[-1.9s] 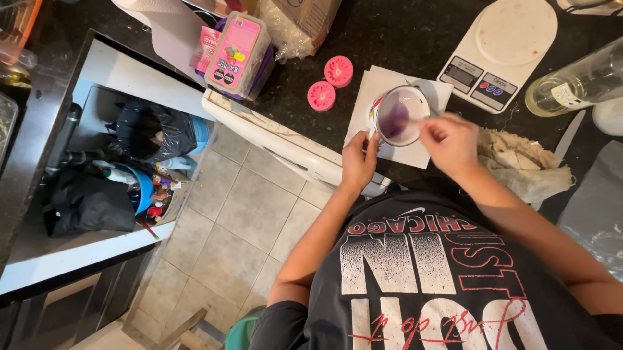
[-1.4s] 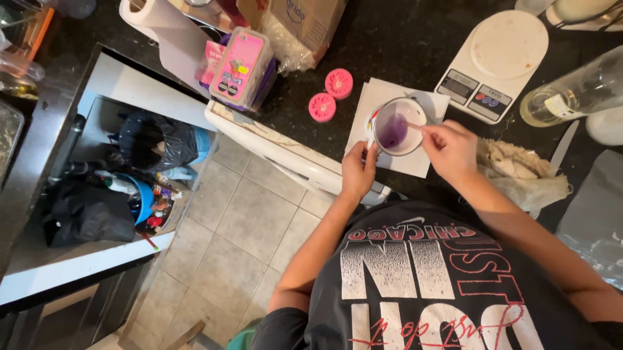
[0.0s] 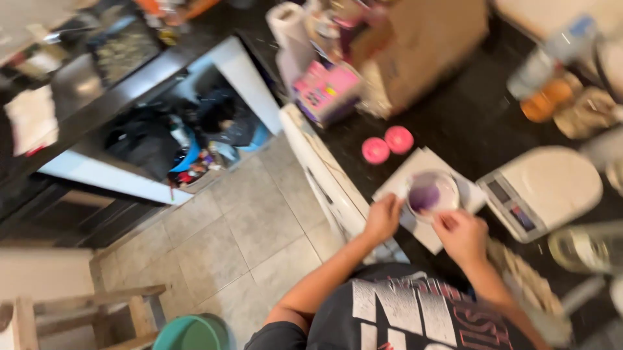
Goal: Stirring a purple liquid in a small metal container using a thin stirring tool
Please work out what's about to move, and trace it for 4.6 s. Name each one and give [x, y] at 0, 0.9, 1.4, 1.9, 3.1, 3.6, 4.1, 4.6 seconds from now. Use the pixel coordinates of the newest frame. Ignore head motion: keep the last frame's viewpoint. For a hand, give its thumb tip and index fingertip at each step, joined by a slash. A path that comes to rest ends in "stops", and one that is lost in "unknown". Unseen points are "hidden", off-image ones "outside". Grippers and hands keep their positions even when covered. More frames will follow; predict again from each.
small white enamel pot: [431, 195] [398, 200] [409, 194] [417, 192] [422, 192] [422, 187] stops
thin wooden stirring stick: [428, 213] [415, 200] [418, 215] [434, 195] [434, 207] [416, 192] [431, 197] hidden
left hand: [402, 200]/[396, 208] [373, 212]/[373, 223] [382, 208]/[384, 217] [387, 205]/[388, 213] [390, 202]/[397, 213] [392, 200]/[400, 209] stops
right hand: [435, 217]/[441, 219] [425, 208]/[425, 209] [426, 216]/[425, 217] [444, 201]/[445, 207] [444, 208]/[440, 210] [421, 195]/[422, 197] [439, 200]/[442, 201] [418, 199]/[420, 203]

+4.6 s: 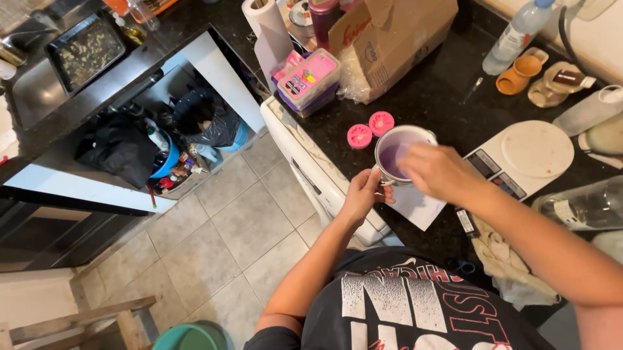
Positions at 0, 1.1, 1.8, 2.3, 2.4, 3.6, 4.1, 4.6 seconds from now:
thin wooden stirring stick: hidden [410, 155] [409, 153] [403, 168] [402, 165] [410, 163] [407, 159] [401, 157]
right hand: [406, 167]/[408, 171] [414, 160]/[418, 161] [413, 159]/[419, 162] [406, 170]/[408, 174] [404, 167]/[405, 168] [414, 166]/[419, 169] [411, 164]/[415, 169] [408, 161]/[409, 163]

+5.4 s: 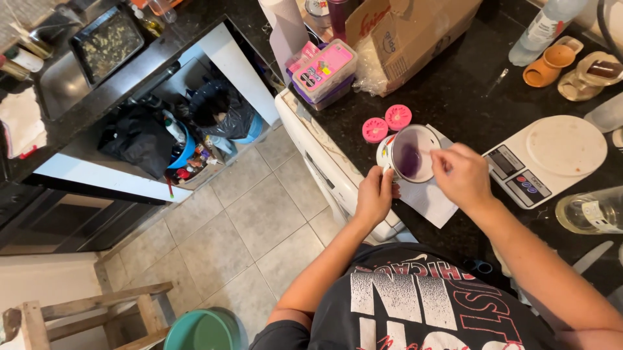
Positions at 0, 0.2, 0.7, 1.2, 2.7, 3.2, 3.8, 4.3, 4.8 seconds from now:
thin wooden stirring stick: [428, 153] [422, 166] [426, 159] [421, 174] [431, 158] [431, 166] [431, 163] stops
right hand: [433, 157]/[431, 157] [427, 163]/[428, 168] [433, 160]/[434, 164] [426, 171]/[428, 174] [438, 162]/[436, 161] stops

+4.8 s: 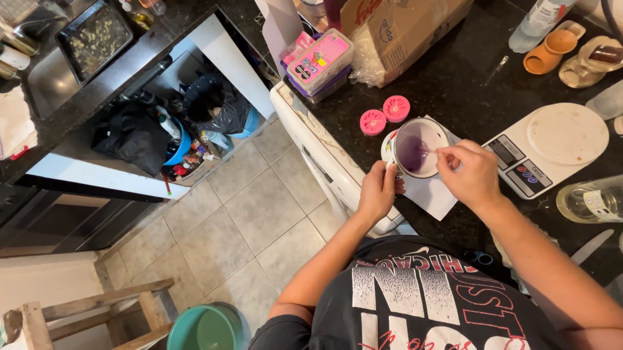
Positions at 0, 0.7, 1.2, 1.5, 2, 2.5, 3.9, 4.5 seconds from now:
small white enamel pot: [419, 148] [420, 149] [420, 149] [424, 157] [430, 176] [439, 168] stops
thin wooden stirring stick: [432, 152] [437, 149] [427, 170] [437, 148] [437, 184] [438, 187] [458, 174] [469, 156]
left hand: [393, 166]/[396, 176] [394, 166]/[396, 174] [395, 167]/[396, 176] [398, 169]/[398, 178] [405, 171]/[398, 180] [426, 145]/[418, 153] [451, 137]/[439, 133] [450, 136]/[439, 133]
right hand: [440, 154]/[439, 155] [445, 154]/[443, 152] [441, 172]/[439, 167] [446, 154]/[443, 152] [446, 187]/[447, 184] [449, 190]/[448, 189] [469, 180]/[468, 176] [484, 163]/[485, 164]

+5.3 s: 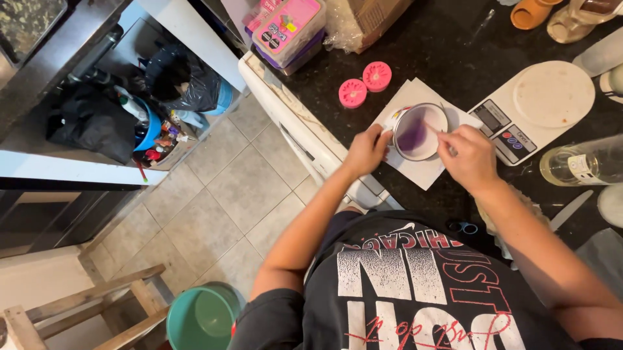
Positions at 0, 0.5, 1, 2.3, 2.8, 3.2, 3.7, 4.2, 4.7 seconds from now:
small white enamel pot: [419, 132] [413, 137] [412, 138] [400, 123] stops
thin wooden stirring stick: [432, 129] [420, 154] [427, 135] [398, 137] [404, 128] [401, 126] [413, 126] [394, 139] [403, 117]
left hand: [392, 134]/[386, 140] [384, 147]/[385, 157] [383, 150]/[384, 159] [360, 144]/[366, 152] stops
right hand: [442, 137]/[439, 136] [428, 157]/[429, 158] [437, 146]/[437, 149] [398, 140]/[397, 141] [406, 134]/[404, 135] [407, 129]/[405, 128] [417, 136]/[419, 139] [397, 142]/[395, 146] [406, 129]/[403, 128]

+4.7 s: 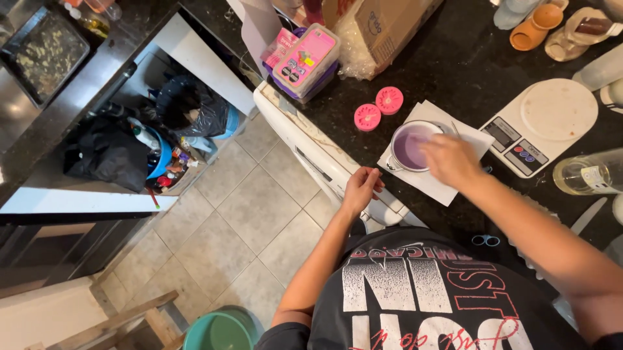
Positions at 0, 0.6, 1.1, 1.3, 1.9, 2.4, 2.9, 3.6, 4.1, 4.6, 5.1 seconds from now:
small white enamel pot: [418, 146] [418, 146] [418, 146] [418, 146] [418, 146] [418, 146] [418, 146] [419, 147] [425, 154] [430, 156] [435, 156]
thin wooden stirring stick: [419, 140] [427, 146] [424, 144] [424, 143] [423, 155] [404, 156] [429, 149] [427, 154] [439, 159] [439, 170] [445, 157]
left hand: [377, 170]/[380, 175] [374, 169]/[377, 174] [379, 169]/[383, 174] [377, 171]/[380, 175] [376, 172]/[379, 176] [382, 173]/[385, 177] [378, 173]/[382, 177] [386, 163]/[390, 171] [397, 168]/[398, 178] [405, 171]/[403, 180] [408, 170]/[404, 180]
right hand: [422, 151]/[420, 150] [429, 153]/[430, 153] [407, 165]/[406, 167] [427, 152]/[425, 150] [427, 159]/[428, 158] [409, 164]/[409, 164] [431, 158]/[436, 160] [434, 157]/[434, 155] [444, 169]/[449, 173] [441, 175]/[444, 181] [452, 164]/[452, 171]

